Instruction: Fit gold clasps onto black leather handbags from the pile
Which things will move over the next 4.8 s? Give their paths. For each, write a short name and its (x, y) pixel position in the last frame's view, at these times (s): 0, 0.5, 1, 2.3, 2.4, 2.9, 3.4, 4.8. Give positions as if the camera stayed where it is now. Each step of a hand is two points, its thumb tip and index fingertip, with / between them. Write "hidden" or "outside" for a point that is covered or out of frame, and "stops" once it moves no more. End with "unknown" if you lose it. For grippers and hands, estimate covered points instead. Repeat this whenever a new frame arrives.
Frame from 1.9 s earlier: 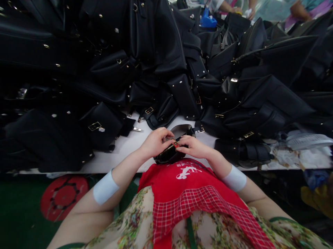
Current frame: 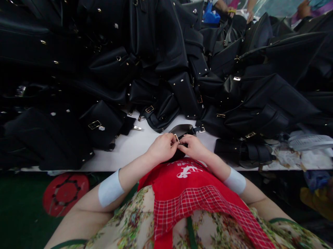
right hand: (178, 145)/(180, 149) (180, 144)/(183, 151) (180, 143)/(184, 150) (179, 146)/(184, 152) (179, 146)/(183, 152) (181, 148)/(187, 154) (178, 147)/(183, 151) (179, 145)/(180, 149)

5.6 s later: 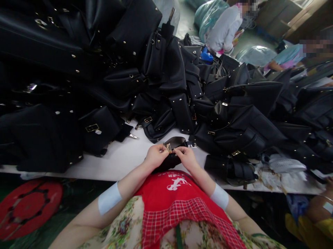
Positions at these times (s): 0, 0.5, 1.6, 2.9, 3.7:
black leather handbag with gold clasp: (171, 153) (171, 153) (165, 157) (169, 156) (166, 158)
left hand: (168, 151)/(168, 154) (167, 153)/(168, 157) (161, 147)/(157, 156) (171, 156)/(169, 161) (169, 158)/(171, 159)
right hand: (174, 149)/(172, 152) (172, 152)/(170, 156) (167, 158)/(166, 162) (172, 153)/(171, 160) (172, 153)/(171, 160)

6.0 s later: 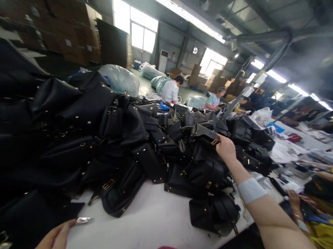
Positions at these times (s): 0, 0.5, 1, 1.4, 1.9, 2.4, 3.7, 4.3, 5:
black leather handbag with gold clasp: (169, 149) (165, 149) (173, 149) (169, 207) hidden hidden hidden (162, 228) (157, 223)
right hand: (219, 142)/(217, 135) (166, 152)/(164, 143) (172, 155)/(173, 157) (166, 228)/(166, 228) unknown

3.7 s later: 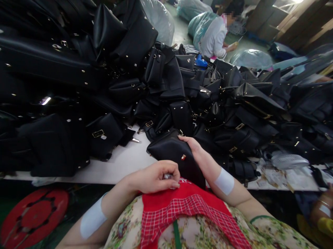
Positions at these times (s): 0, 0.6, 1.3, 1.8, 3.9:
black leather handbag with gold clasp: hidden (185, 157) (185, 152) (193, 148) (183, 150)
left hand: (178, 177)/(175, 179) (155, 149)/(154, 147) (161, 151)/(159, 152) (159, 150)/(162, 149) (178, 171)/(180, 168)

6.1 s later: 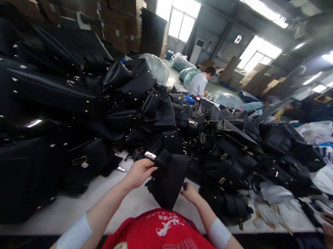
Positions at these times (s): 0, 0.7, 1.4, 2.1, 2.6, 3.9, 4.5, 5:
black leather handbag with gold clasp: (169, 178) (162, 189) (159, 188) (160, 188) (160, 187) (155, 188) stops
left hand: (157, 169)/(152, 174) (160, 186)/(162, 187) (159, 183)/(159, 183) (159, 186)/(159, 186) (160, 185)/(157, 187) (150, 202)/(150, 204) (152, 199)/(154, 199) (151, 203)/(150, 208)
right hand: (182, 187)/(181, 181) (166, 186)/(168, 189) (163, 197)/(161, 198) (160, 202)/(163, 208) (160, 203)/(164, 209) (153, 203)/(155, 208) (155, 202)/(156, 207) (154, 204)/(157, 210)

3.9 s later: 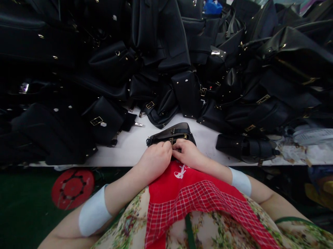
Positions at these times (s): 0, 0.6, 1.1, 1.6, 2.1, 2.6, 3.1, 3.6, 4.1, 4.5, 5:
left hand: (166, 152)/(167, 153) (168, 150)/(171, 149) (168, 153)/(167, 156) (168, 151)/(169, 153) (175, 137)/(171, 150) (177, 142)/(169, 154) (182, 148)/(171, 158) (183, 150)/(174, 161) (172, 161)/(169, 171) (173, 156)/(169, 171) (175, 155)/(173, 171)
right hand: (170, 152)/(173, 155) (172, 151)/(174, 155) (172, 153)/(175, 157) (172, 152)/(175, 156) (175, 152)/(176, 157) (180, 155)/(175, 153) (181, 162)/(178, 163) (182, 158)/(179, 158) (179, 165)/(176, 163) (177, 161)/(176, 165) (180, 162)/(176, 164)

